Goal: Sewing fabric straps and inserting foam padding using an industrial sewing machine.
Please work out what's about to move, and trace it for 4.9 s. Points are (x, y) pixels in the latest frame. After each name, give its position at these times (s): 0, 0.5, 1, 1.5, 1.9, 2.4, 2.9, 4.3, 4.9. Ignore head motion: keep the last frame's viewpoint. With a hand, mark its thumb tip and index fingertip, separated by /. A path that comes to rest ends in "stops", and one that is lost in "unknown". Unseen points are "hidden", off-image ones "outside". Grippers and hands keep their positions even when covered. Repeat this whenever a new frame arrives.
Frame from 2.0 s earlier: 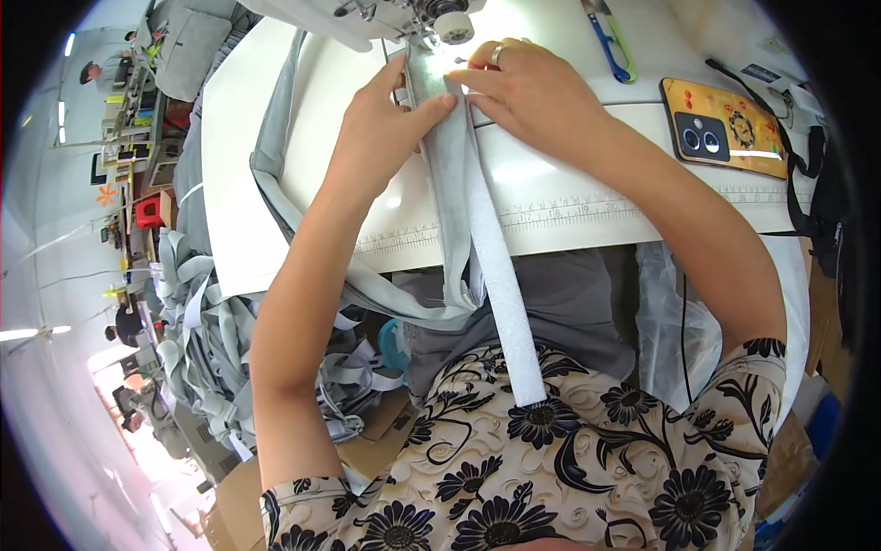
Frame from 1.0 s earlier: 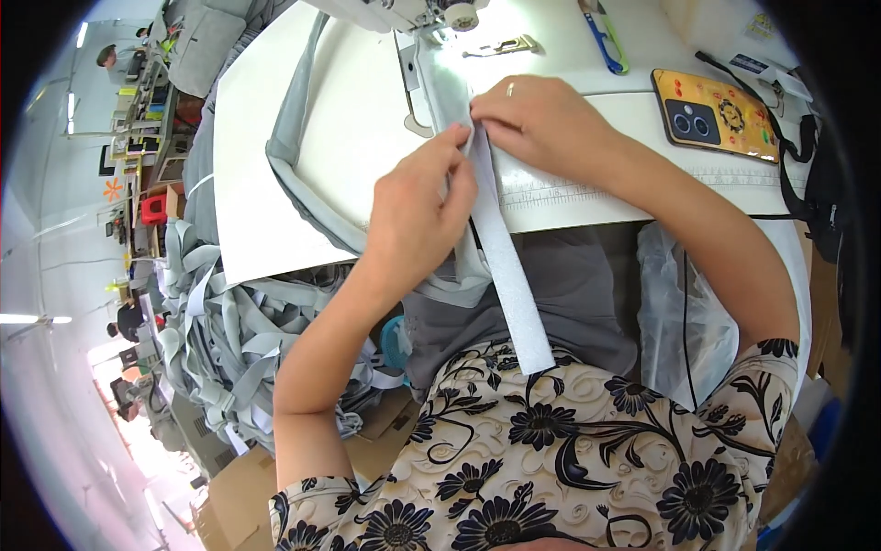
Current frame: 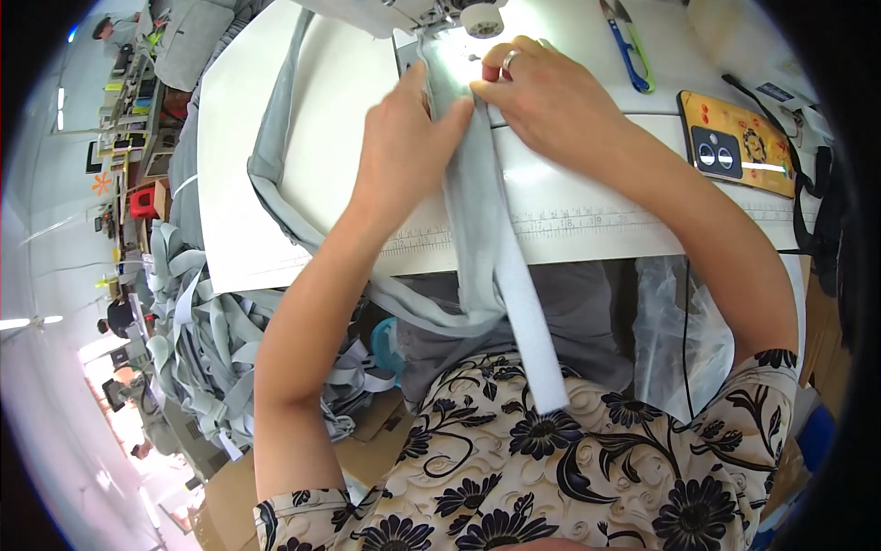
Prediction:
gray fabric strap loop: (474, 179) (463, 159) (452, 153) (452, 153) (452, 153) (452, 153) (452, 153) (474, 183) (466, 161)
white foam strip: (527, 317) (518, 228) (454, 209) (468, 222) (479, 225) (402, 265) hidden hidden hidden
blue and green thread snips: (629, 50) (612, 14) (611, 69) (546, 200) (531, 201) (552, 191) (621, 52) stops
left hand: (469, 107)/(431, 106) (447, 104)/(423, 68) (445, 250)/(448, 224) (449, 266)/(450, 242) (457, 263)/(463, 239) (399, 307)/(394, 296) (409, 364)/(405, 345) (470, 105)/(441, 94) (461, 89)/(424, 70)
right hand: (505, 101)/(495, 95) (608, 49)/(612, 42) (608, 71)/(598, 53) (562, 205)/(550, 164) (549, 198)/(532, 163) (561, 185)/(552, 158) (525, 154)/(501, 145) (491, 108)/(478, 95) (487, 94)/(482, 89)

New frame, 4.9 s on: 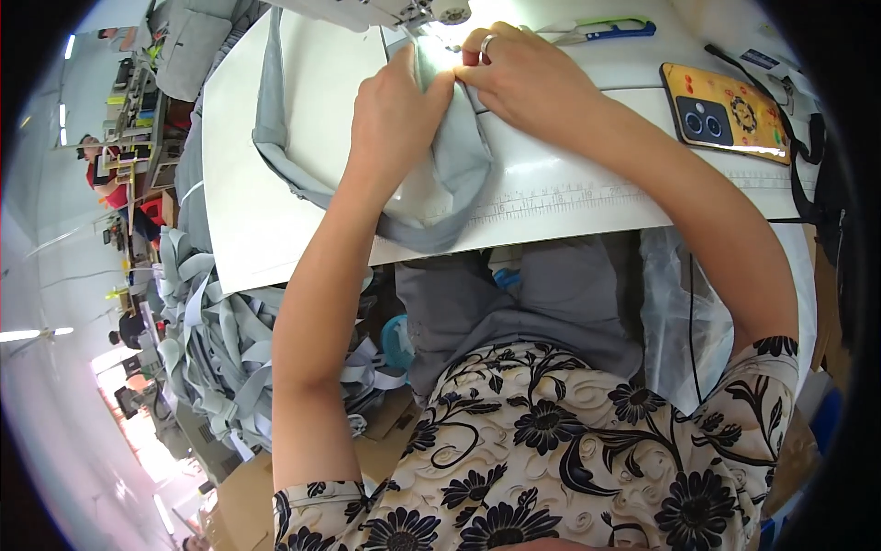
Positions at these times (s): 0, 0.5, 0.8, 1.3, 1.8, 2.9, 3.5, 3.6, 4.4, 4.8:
gray fabric strap loop: (461, 149) (458, 147) (465, 163) (467, 160) (458, 163) (456, 158) (423, 144) (428, 135) (338, 77) outside
left hand: (453, 81)/(417, 65) (438, 123)/(416, 103) (451, 133)/(423, 108) (453, 131)/(414, 107) (445, 76)/(410, 80) (456, 105)/(425, 84) (441, 73)/(415, 66) (443, 66)/(418, 59) (358, 149)/(336, 120) outside
right hand: (478, 84)/(474, 80) (491, 128)/(467, 108) (494, 140)/(462, 117) (490, 135)/(476, 126) (495, 135)/(488, 132) (493, 117)/(474, 106) (526, 87)/(518, 80) (574, 68)/(560, 57) (520, 150)/(503, 139) (525, 168)/(509, 156)

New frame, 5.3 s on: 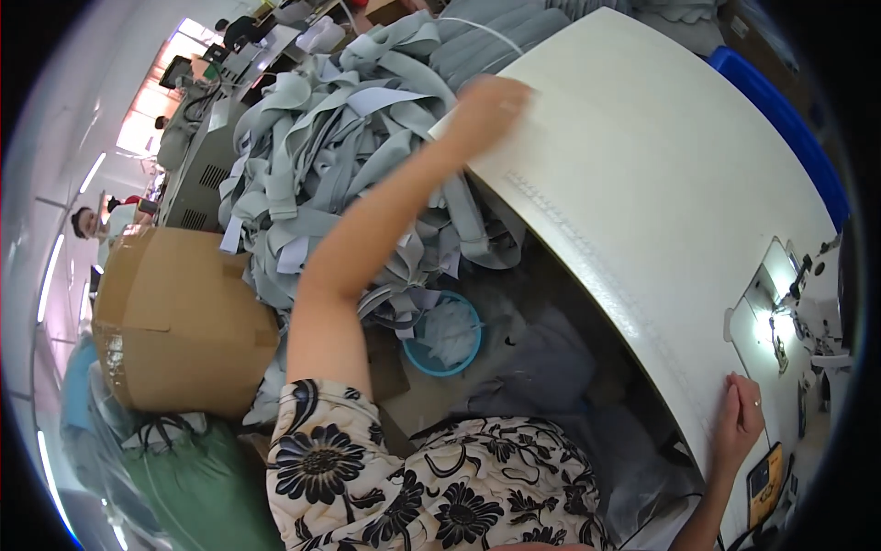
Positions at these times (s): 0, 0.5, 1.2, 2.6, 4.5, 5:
gray fabric strap with zipper panel: hidden hidden hidden outside hidden (727, 359)
bunch of gray fabric straps: (385, 52) (385, 52) (382, 41) (428, 58) (437, 237) (419, 203)
left hand: (525, 109)/(532, 96) (394, 60)/(382, 44) (382, 65)/(377, 57) unknown
right hand: (734, 391)/(732, 380) (740, 395)/(741, 383) (733, 396)/(736, 379) (722, 272)/(745, 199) unknown

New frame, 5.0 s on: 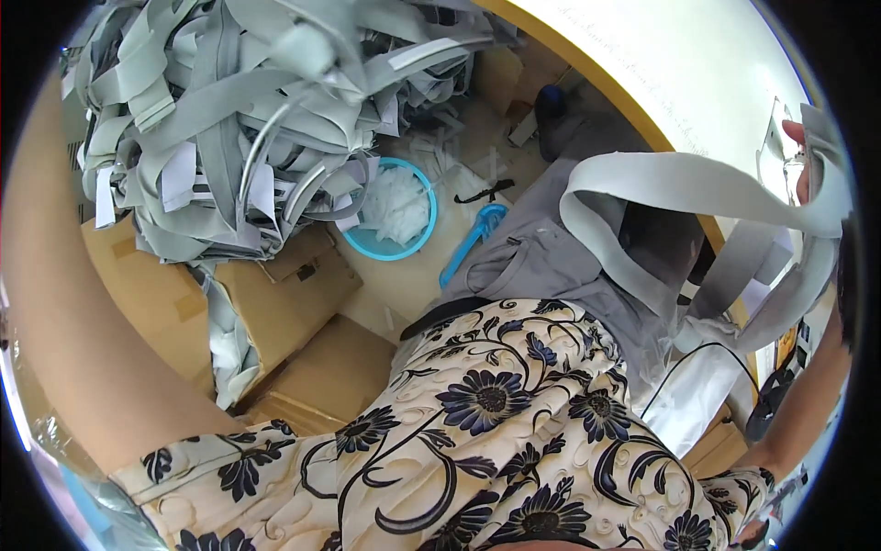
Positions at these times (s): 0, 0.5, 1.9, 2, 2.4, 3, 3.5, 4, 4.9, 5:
gray fabric strap with zipper panel: (730, 190) (780, 185) (726, 216) (740, 219) (757, 192) (687, 191) (687, 201) (691, 213) (719, 176) (714, 172)
bunch of gray fabric straps: (339, 52) (300, 6) hidden hidden hidden hidden hidden hidden hidden hidden

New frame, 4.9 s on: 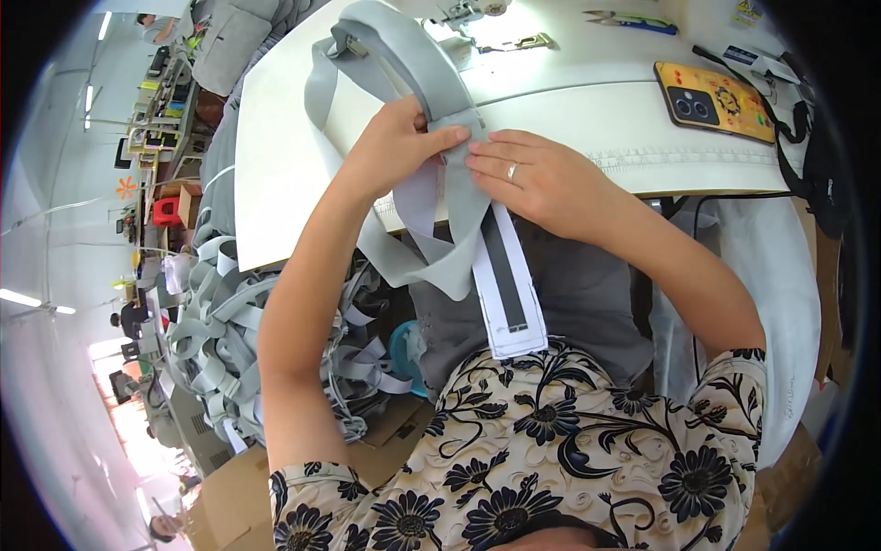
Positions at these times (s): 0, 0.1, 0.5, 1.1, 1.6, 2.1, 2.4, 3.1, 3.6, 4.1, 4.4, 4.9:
gray fabric strap with zipper panel: (461, 158) (462, 157) (465, 160) (467, 122) (470, 124) (465, 109) (464, 111) (498, 142) (501, 181) (494, 175) (493, 165) (484, 146)
left hand: (468, 129)/(452, 128) (470, 125)/(447, 129) (472, 127)/(448, 138) (475, 64)/(457, 73) (475, 63)/(460, 72) (466, 50)/(451, 60) (452, 152)/(451, 138) (329, 162)/(331, 143) (524, 305)/(526, 271) (489, 233)/(470, 215) (495, 207)/(488, 214) (478, 209)/(485, 219)
right hand: (503, 193)/(490, 176) (504, 191)/(490, 173) (514, 198)/(501, 179) (511, 123)/(501, 110) (510, 116)/(501, 104) (511, 102)/(508, 90) (505, 112)/(496, 145) (512, 253)/(513, 257) (517, 258)/(510, 255) (517, 257)/(513, 274) (512, 267)/(537, 283) (533, 202)/(513, 167)

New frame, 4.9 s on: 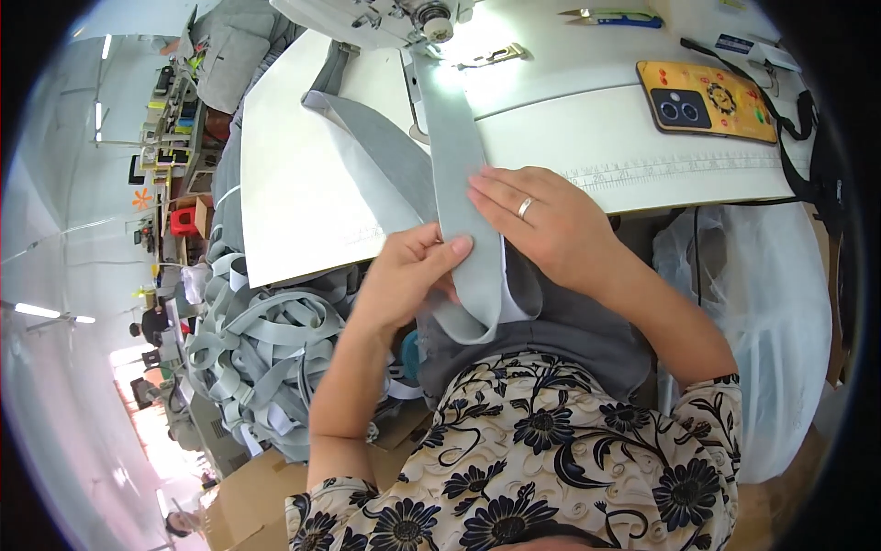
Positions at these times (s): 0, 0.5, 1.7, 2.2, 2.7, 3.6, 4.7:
gray fabric strap with zipper panel: (460, 172) (471, 195) (415, 162) (412, 191) (471, 186) (477, 198) (491, 214)
left hand: (457, 236)/(467, 243) (464, 143)/(451, 110) (387, 207)/(407, 184) (360, 250)/(374, 219) (480, 307)/(488, 260) (476, 250)/(464, 244) (478, 163)/(470, 136)
right hand: (511, 227)/(488, 193) (529, 257)/(508, 223) (442, 260)/(447, 244) (513, 239)/(499, 243) (499, 258)/(492, 257) (505, 261)/(501, 272) (551, 286)/(533, 260)

